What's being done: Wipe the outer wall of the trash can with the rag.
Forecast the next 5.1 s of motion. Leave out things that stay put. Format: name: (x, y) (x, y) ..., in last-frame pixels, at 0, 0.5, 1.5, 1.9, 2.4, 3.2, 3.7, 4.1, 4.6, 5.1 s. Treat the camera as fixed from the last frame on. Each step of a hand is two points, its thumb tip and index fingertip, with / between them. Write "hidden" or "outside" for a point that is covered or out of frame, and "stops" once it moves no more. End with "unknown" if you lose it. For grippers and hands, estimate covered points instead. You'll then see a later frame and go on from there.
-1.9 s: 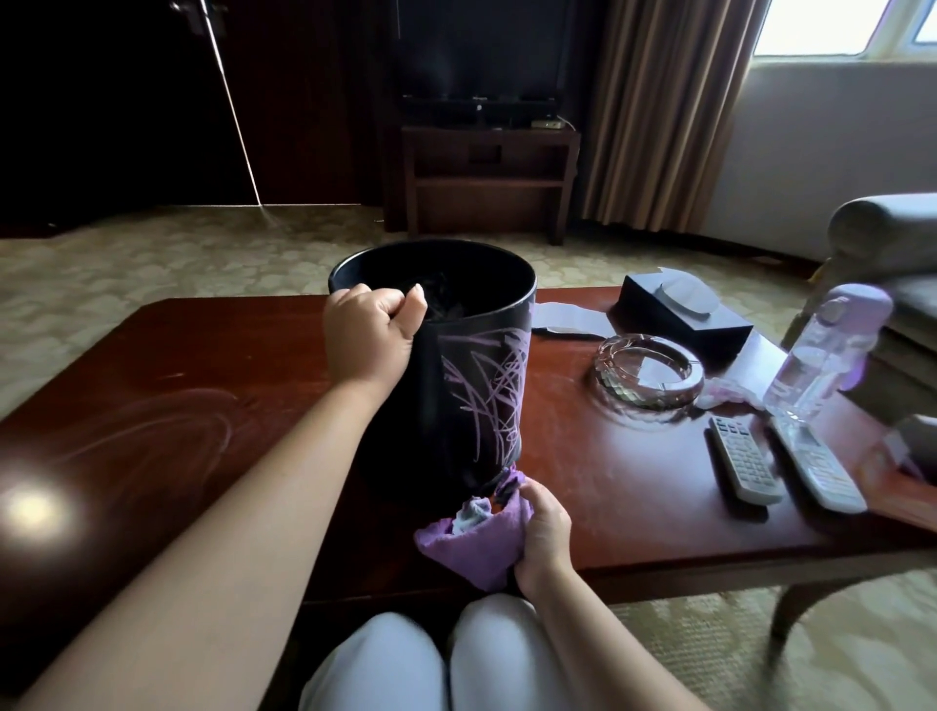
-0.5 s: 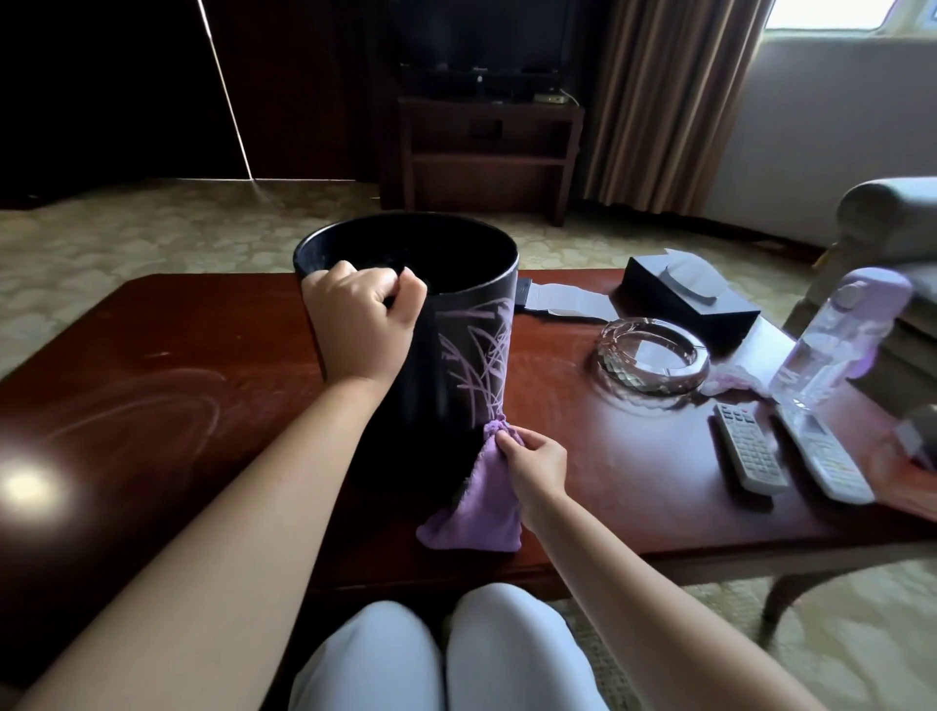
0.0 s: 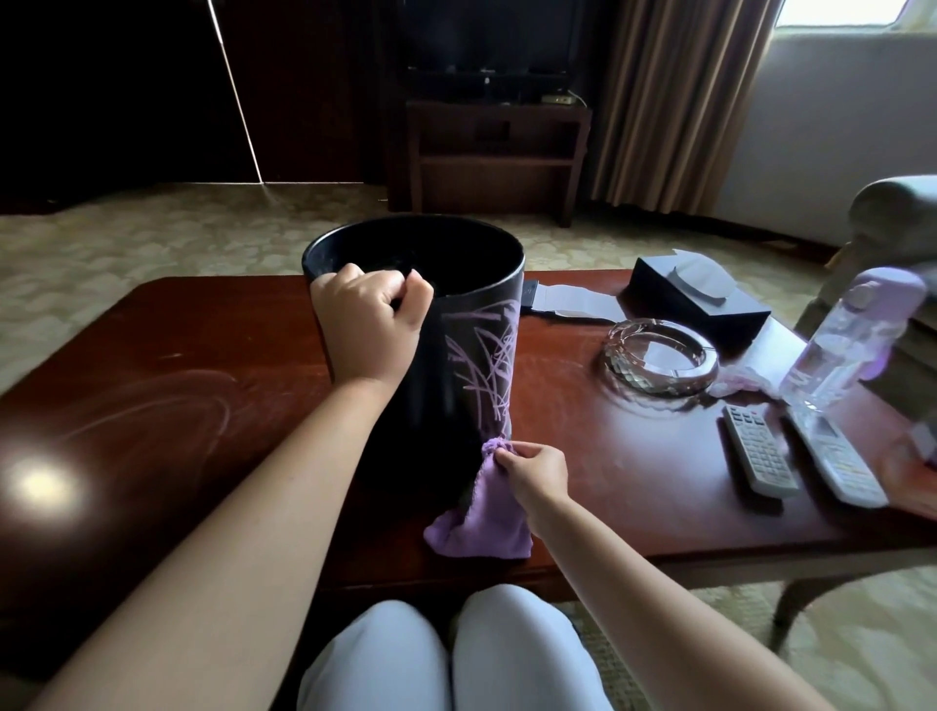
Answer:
purple rag: (488, 512) (479, 490) (469, 477) (470, 462) (470, 442) (454, 455) (445, 425) (461, 410) (448, 393) (441, 407)
left hand: (410, 271)/(389, 318) (407, 269)/(389, 318) (407, 268)/(388, 318) (406, 269)/(390, 318) (407, 269)/(391, 318) (405, 267)/(389, 315) (403, 263)/(389, 319) (405, 264)/(391, 319) (404, 264)/(395, 316) (370, 252)/(408, 296)
right hand: (493, 445)/(491, 443) (494, 416)/(495, 405) (484, 396)/(488, 395) (486, 388)/(488, 379) (482, 377)/(487, 368) (494, 360)/(504, 355) (453, 370)/(458, 363) (478, 346)/(487, 338) (456, 333)/(465, 323) (447, 343)/(456, 332)

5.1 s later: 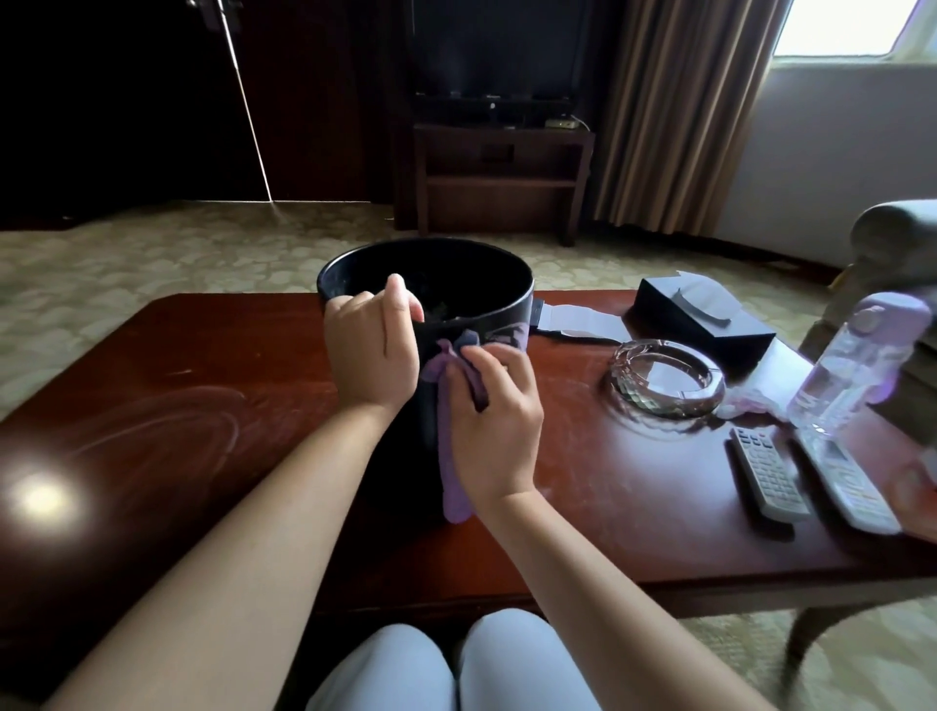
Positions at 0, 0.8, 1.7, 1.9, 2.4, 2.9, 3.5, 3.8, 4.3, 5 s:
purple rag: (452, 428) (445, 433) (464, 431) (460, 471) (448, 469) (445, 495) (469, 444) (462, 491) (467, 523) (469, 534)
left hand: (386, 277)/(421, 318) (365, 269)/(383, 287) (458, 289)/(455, 333) (440, 291)/(437, 339) (432, 291)/(419, 339) (434, 290)/(415, 345) (449, 292)/(431, 337) stops
right hand: (459, 365)/(467, 355) (442, 331)/(430, 345) (490, 357)/(499, 343) (480, 391)/(484, 378) (467, 385)/(472, 382) (470, 414)/(471, 416) (497, 369)/(497, 365) (484, 424)/(486, 420) (500, 448)/(502, 443) (503, 460)/(503, 456)

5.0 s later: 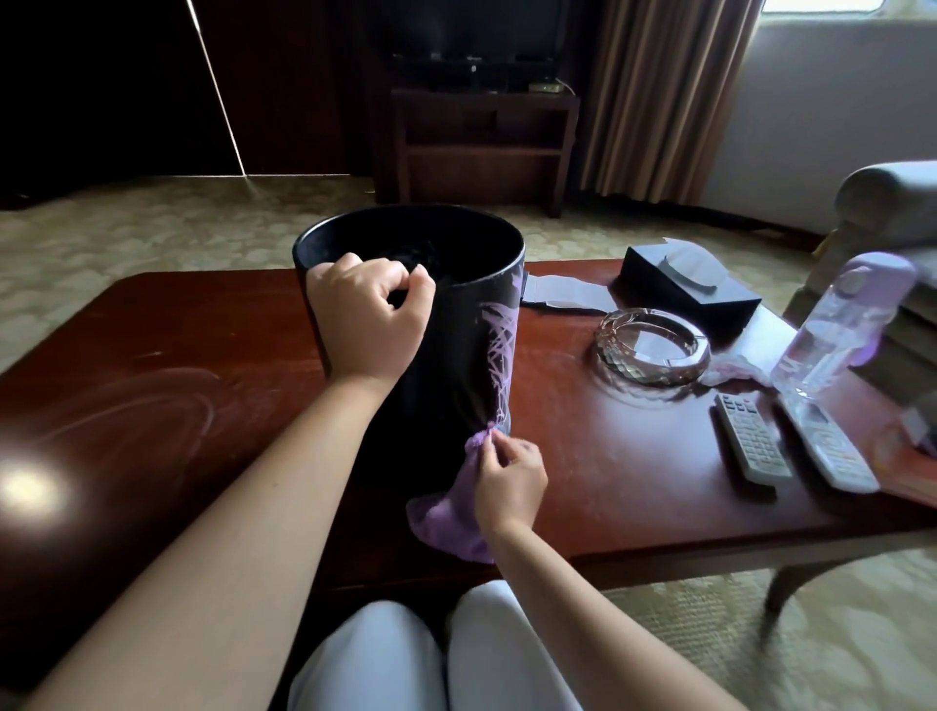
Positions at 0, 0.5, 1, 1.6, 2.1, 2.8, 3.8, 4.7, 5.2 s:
purple rag: (454, 509) (454, 530) (467, 530) (478, 525) (481, 525) (480, 523) (485, 518) (484, 457) (479, 473)
right hand: (486, 434)/(488, 430) (480, 460)/(476, 461) (489, 459)/(484, 452) (499, 453)/(494, 444) (501, 454)/(497, 446) (502, 458)/(493, 448) (503, 433)/(505, 426) (506, 382)/(509, 374) (503, 391)/(507, 384)

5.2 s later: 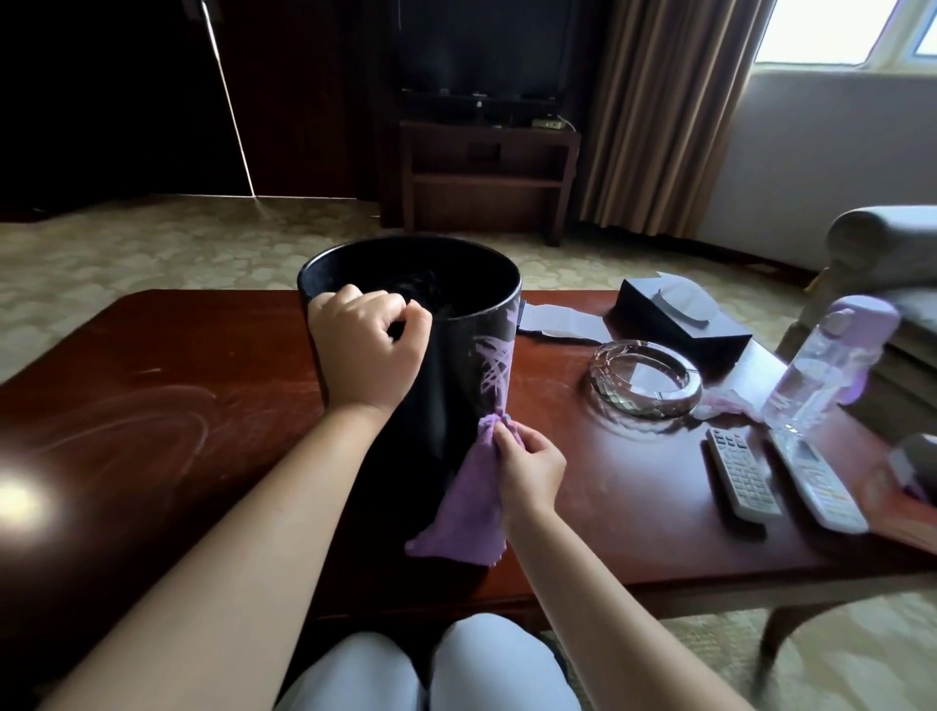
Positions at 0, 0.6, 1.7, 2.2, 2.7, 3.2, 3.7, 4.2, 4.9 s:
purple rag: (468, 503) (468, 436) (453, 498) (465, 520) (478, 526) (480, 529) (481, 532) (461, 533) (456, 528)
left hand: (408, 298)/(392, 340) (407, 298)/(392, 341) (409, 295)/(390, 343) (410, 296)/(388, 342) (448, 296)/(439, 343) (389, 290)/(369, 337) (397, 298)/(372, 334) (419, 281)/(397, 337) (412, 282)/(400, 336)
right hand: (495, 420)/(499, 414) (491, 356)/(497, 353) (487, 410)/(488, 407) (488, 461)/(486, 457) (491, 482)/(492, 473) (494, 489)/(493, 480) (495, 493)/(492, 483) (465, 498)/(471, 489) (475, 488)/(477, 484)

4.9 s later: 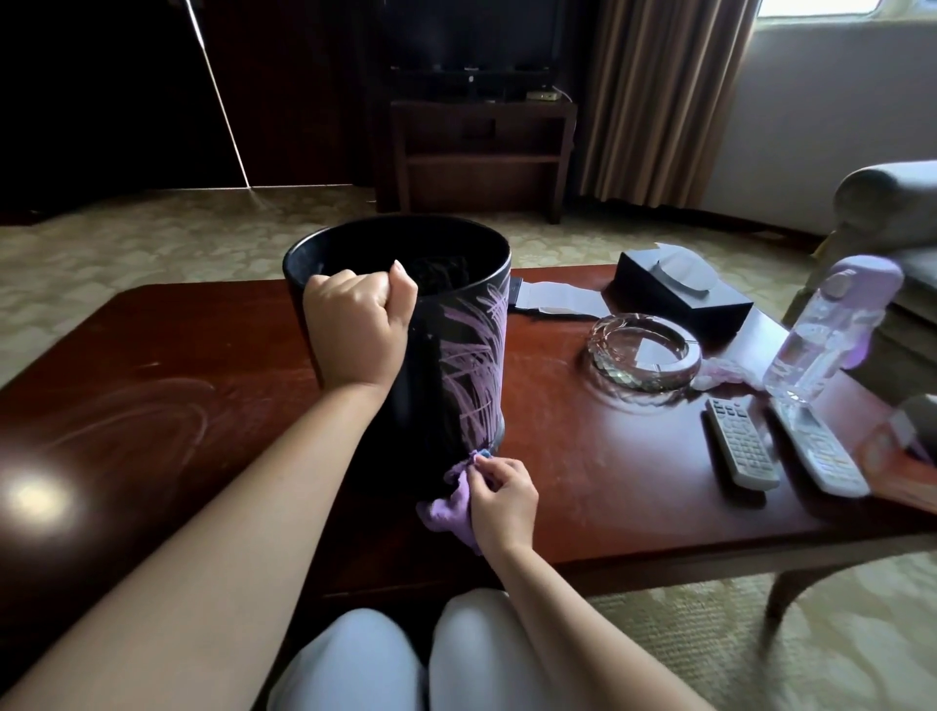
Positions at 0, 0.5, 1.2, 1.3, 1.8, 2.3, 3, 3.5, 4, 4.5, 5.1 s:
black trash can with purple pattern: (406, 358) (396, 356) (398, 357) (395, 357) (396, 358) (396, 356) (397, 354) (391, 355) (384, 357) (378, 352) (373, 356)
purple rag: (454, 506) (470, 481) (461, 474) (462, 481) (454, 460) (439, 451) (420, 448) (409, 418) (383, 383) (379, 430) (360, 358)
left hand: (390, 259)/(381, 315) (393, 270)/(380, 315) (395, 268)/(381, 317) (393, 267)/(379, 316) (395, 270)/(383, 316) (395, 268)/(384, 316) (378, 258)/(379, 318) (340, 228)/(384, 279) (338, 230)/(377, 280) (301, 216)/(344, 251) (309, 259)/(341, 274)
right hand: (471, 466)/(473, 461) (496, 435)/(492, 428) (475, 444)/(478, 426) (476, 445)/(479, 432) (467, 416)/(473, 416) (468, 379)/(470, 396) (442, 382)/(445, 391) (429, 346)/(437, 358) (403, 306)/(422, 320) (412, 342)/(424, 353) (384, 279)/(405, 288)

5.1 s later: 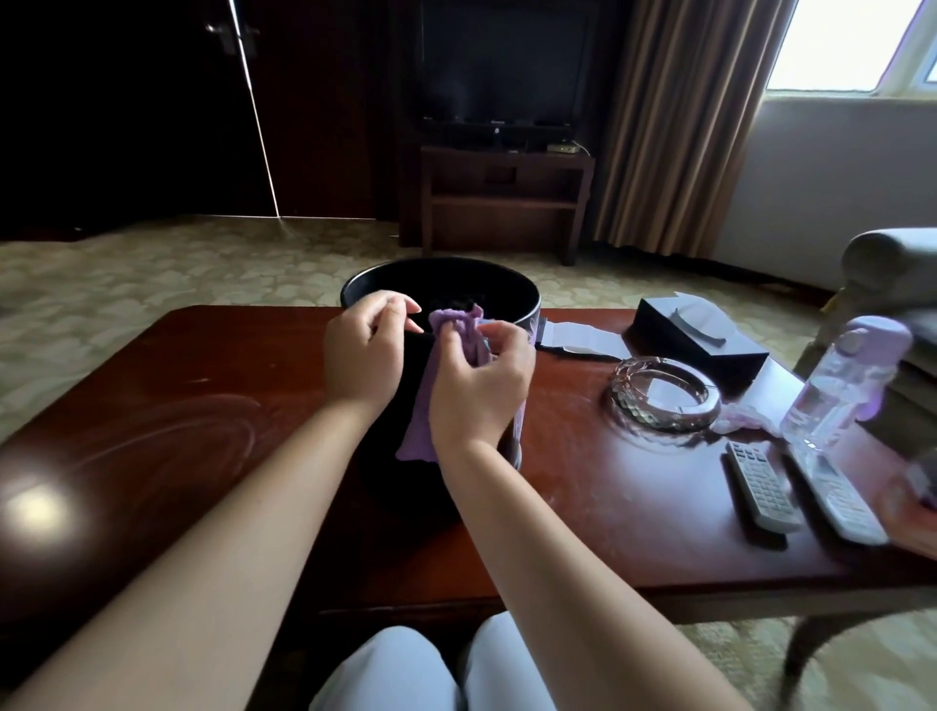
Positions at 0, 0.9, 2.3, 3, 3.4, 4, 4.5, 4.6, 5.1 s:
purple rag: (432, 386) (493, 461) (523, 448) (525, 460) (519, 427) (509, 418) (511, 493) (512, 504) (473, 436)
left hand: (393, 298)/(417, 311) (461, 341)/(464, 331) (502, 399)/(508, 384) (495, 406)/(505, 398) (434, 308)/(446, 298) (445, 312)/(455, 311) (447, 311)/(454, 316) (452, 311)/(457, 317) (445, 313)/(452, 311)
right hand: (458, 319)/(476, 327) (527, 392)/(536, 401) (552, 380)/(547, 376) (527, 413)/(508, 407) (520, 366)/(520, 357) (512, 358)/(515, 338) (508, 424)/(501, 418) (509, 434)/(504, 430) (468, 425)/(477, 413)

